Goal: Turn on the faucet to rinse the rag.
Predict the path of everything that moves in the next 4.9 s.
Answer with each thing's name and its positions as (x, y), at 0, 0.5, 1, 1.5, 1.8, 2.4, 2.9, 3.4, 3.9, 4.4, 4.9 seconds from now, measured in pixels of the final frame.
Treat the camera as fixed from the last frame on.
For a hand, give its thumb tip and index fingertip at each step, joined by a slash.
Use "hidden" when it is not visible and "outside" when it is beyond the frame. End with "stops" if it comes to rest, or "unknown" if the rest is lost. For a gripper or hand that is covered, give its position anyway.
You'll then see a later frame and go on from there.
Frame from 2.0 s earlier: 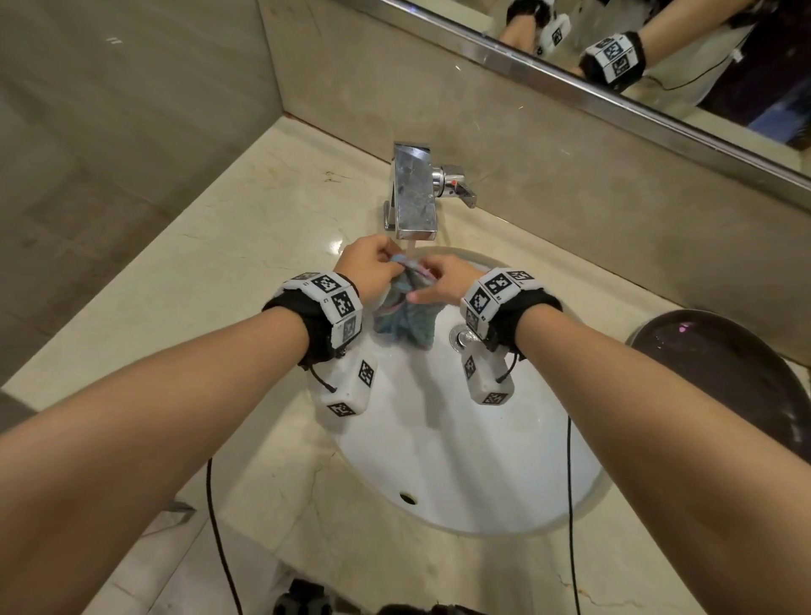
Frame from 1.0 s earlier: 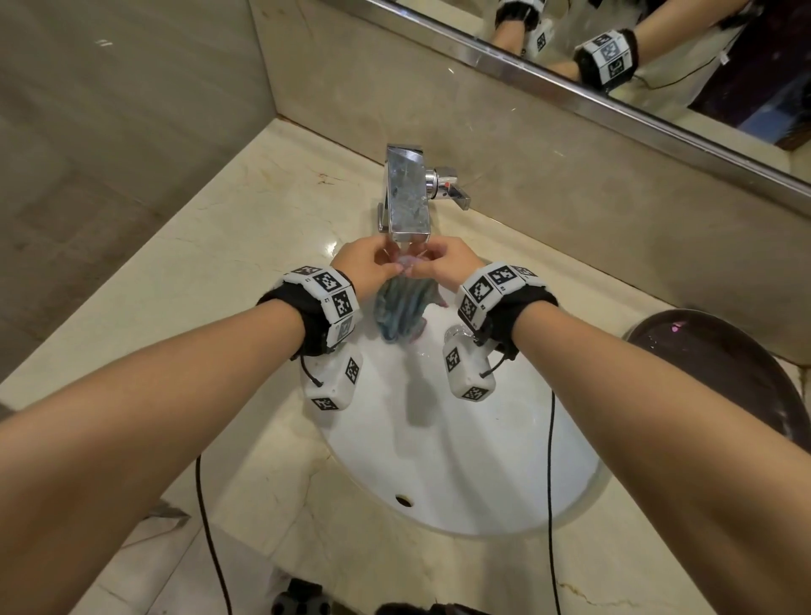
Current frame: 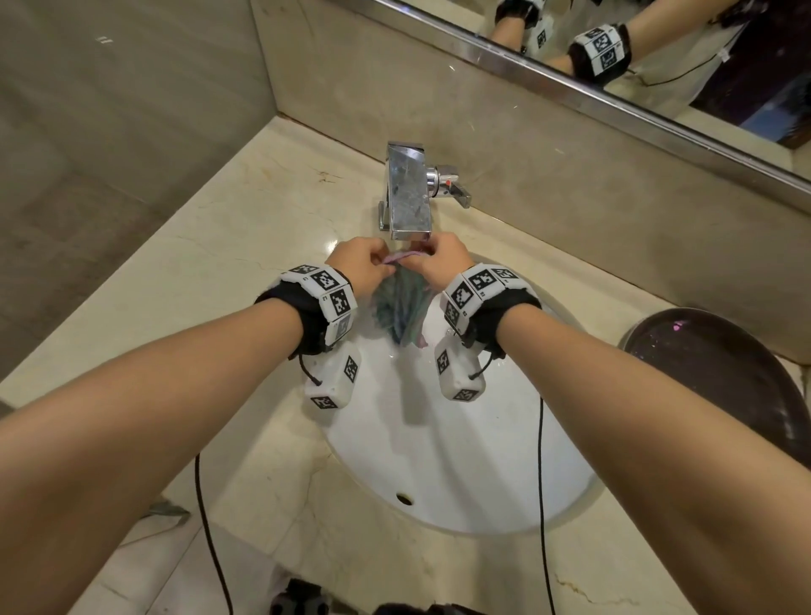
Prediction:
blue and pink striped rag: (403, 298) (400, 294) (398, 299) (395, 292) (397, 297) (403, 302) (400, 296) (405, 300) (406, 294) (393, 312) (398, 313)
left hand: (392, 264)/(389, 262) (387, 260)/(388, 262) (397, 268)/(397, 260) (383, 252)/(397, 252) (371, 271)/(376, 262) (383, 253)/(385, 258) (379, 251)/(384, 256) (403, 271)/(403, 253) (391, 259)/(392, 256) (381, 269)/(384, 263) (402, 273)/(401, 269)
right hand: (395, 255)/(398, 250) (439, 273)/(429, 272) (397, 257)/(398, 244) (412, 284)/(410, 282) (413, 260)/(414, 270) (399, 269)/(409, 268) (413, 274)/(421, 270) (400, 265)/(402, 241) (433, 285)/(431, 283) (457, 227)/(473, 200) (464, 225)/(457, 192)

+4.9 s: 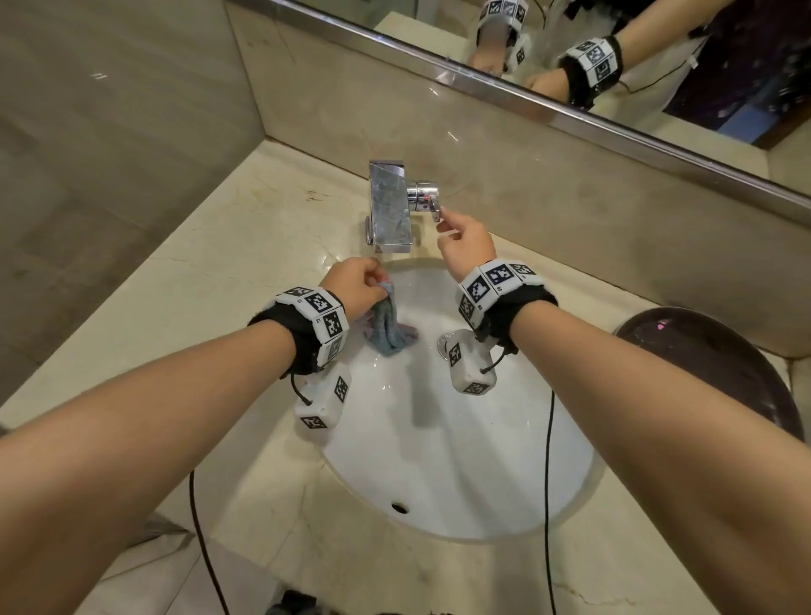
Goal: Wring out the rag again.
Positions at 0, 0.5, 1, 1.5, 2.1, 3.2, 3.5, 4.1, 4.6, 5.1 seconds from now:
blue and pink striped rag: (387, 323) (397, 321) (395, 278) (436, 294) (462, 289) (504, 313) (494, 284) (488, 299) (502, 311) (495, 308)
left hand: (388, 285)/(387, 281) (406, 265)/(410, 268) (359, 228)/(365, 228) (388, 312)/(373, 290) (484, 295)/(488, 275) (482, 317)/(499, 286) (489, 292)/(481, 281) (488, 312)/(481, 293) (493, 302)/(492, 288) (513, 302)/(501, 325)
right hand: (446, 236)/(439, 205) (398, 338)/(410, 294) (407, 318)/(403, 301) (445, 288)/(436, 260) (491, 273)/(497, 218) (487, 338)/(511, 338) (506, 303)/(520, 247) (508, 298)/(499, 290) (506, 308)/(507, 322) (499, 313)/(503, 283)

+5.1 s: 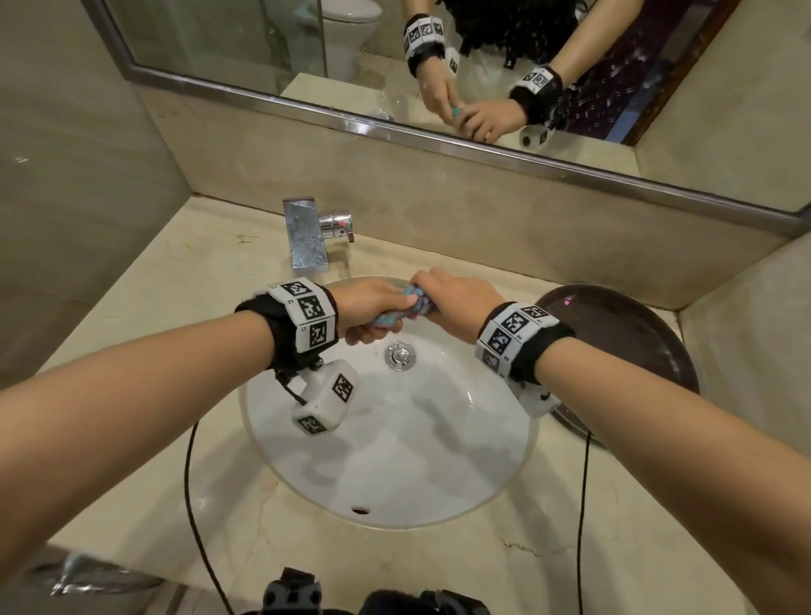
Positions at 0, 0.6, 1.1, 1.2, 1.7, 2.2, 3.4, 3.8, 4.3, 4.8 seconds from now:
blue and pink striped rag: (408, 306) (405, 312) (417, 285) (405, 284) (414, 302) (404, 300) (412, 293) (407, 301) (410, 310) (415, 299)
left hand: (419, 297)/(413, 319) (385, 308)/(389, 301) (410, 284)/(401, 309) (407, 274)/(403, 306) (418, 321)/(395, 316) (389, 290)/(378, 279) (409, 314)/(407, 307) (399, 292)/(394, 281) (404, 301)/(401, 284) (402, 310)/(398, 283)
right hand: (413, 309)/(414, 284) (404, 332)/(418, 331) (423, 304)/(415, 264) (421, 310)/(406, 248) (419, 309)/(429, 305) (402, 331)/(413, 328) (420, 290)/(425, 284) (406, 332)/(419, 324) (402, 342)/(419, 336) (421, 328)/(433, 304)

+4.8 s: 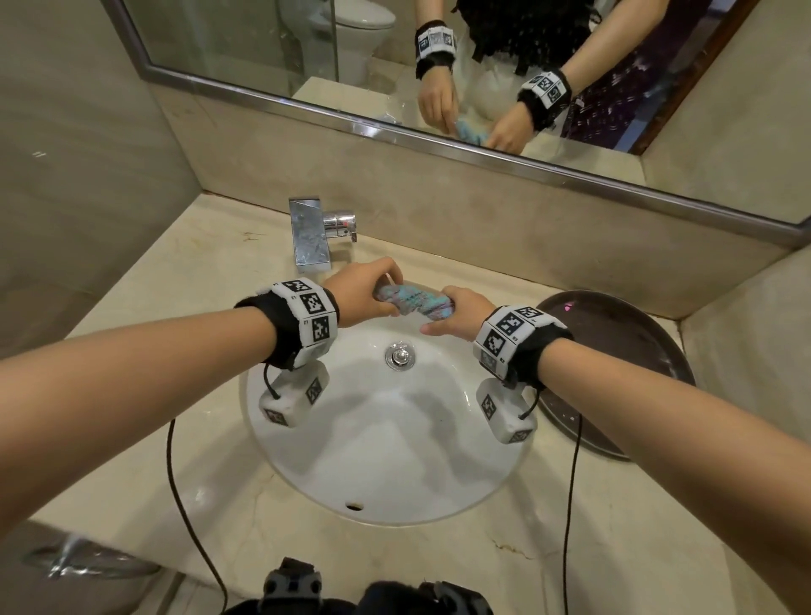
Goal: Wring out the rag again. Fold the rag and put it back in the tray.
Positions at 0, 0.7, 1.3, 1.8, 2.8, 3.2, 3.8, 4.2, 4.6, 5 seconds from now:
blue and pink striped rag: (414, 299) (413, 297) (388, 289) (380, 297) (291, 335) (163, 301) (52, 369) outside (71, 426) (114, 463)
left hand: (401, 309)/(398, 282) (402, 277)/(392, 290) (358, 317)/(341, 292) (361, 302)/(353, 299) (243, 317)/(237, 328) (77, 286)/(31, 287) outside outside outside (71, 578)/(39, 583)
right hand: (419, 328)/(432, 304) (422, 273)/(411, 282) (410, 233)/(403, 242) (393, 228)/(403, 242) (323, 266)/(339, 262) (222, 224)/(228, 223) (128, 278)/(127, 275) (70, 208)/(70, 208) (176, 379)/(177, 373) (229, 435)/(233, 428)

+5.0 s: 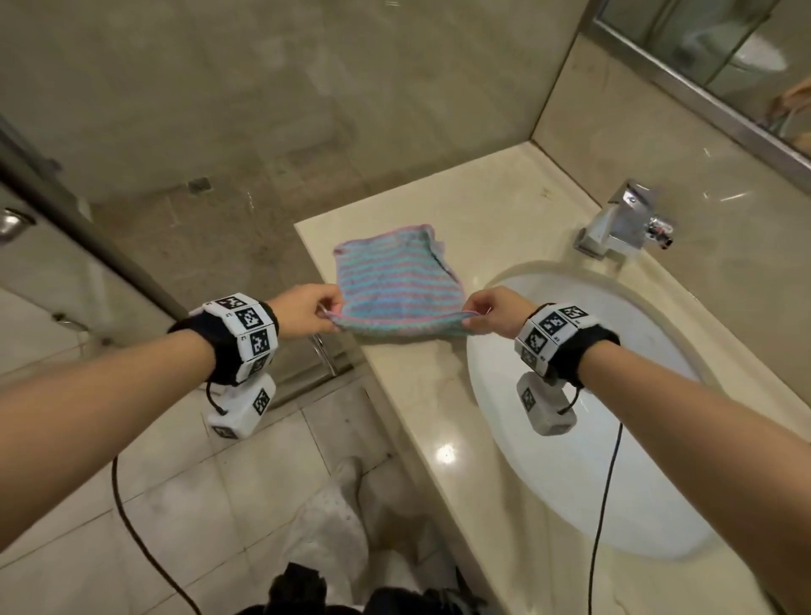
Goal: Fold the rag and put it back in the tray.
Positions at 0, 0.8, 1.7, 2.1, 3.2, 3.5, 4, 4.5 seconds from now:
blue and pink striped rag: (397, 283) (396, 272) (392, 261) (388, 260) (390, 261) (388, 258) (351, 254) (353, 256)
left hand: (335, 330)/(333, 317) (354, 273)/(351, 267) (337, 234)/(333, 226) (332, 226)/(336, 210) (361, 282)/(372, 258) (359, 281)/(369, 255) (324, 237)/(331, 248) (324, 255)/(316, 222)
right hand: (462, 323)/(463, 321) (441, 248)/(440, 251) (445, 227)/(448, 234) (425, 231)/(440, 211) (438, 266)/(450, 270) (431, 254)/(441, 260) (341, 235)/(339, 237) (371, 246)/(372, 245)

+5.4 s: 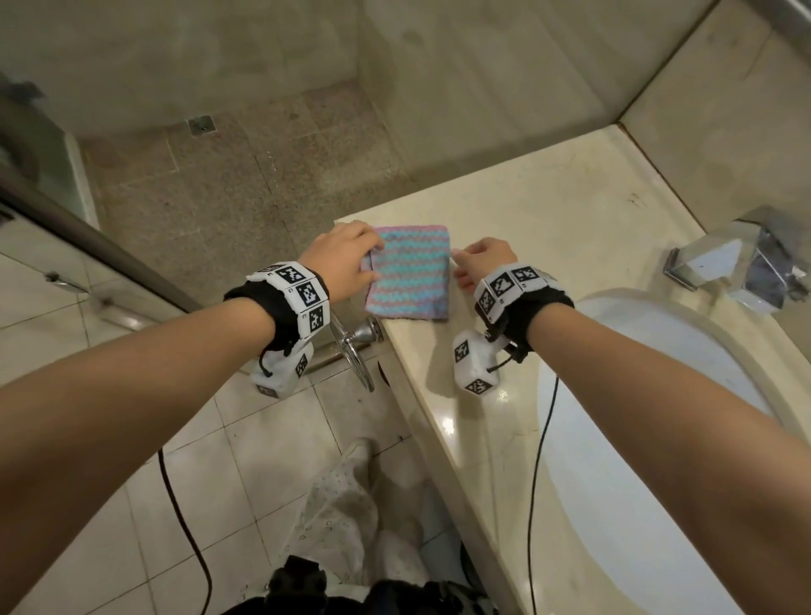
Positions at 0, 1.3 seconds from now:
blue and pink striped rag: (409, 271) (785, 374)
left hand: (378, 272)/(381, 241) (779, 341)/(767, 351)
right hand: (447, 250)/(455, 259) outside

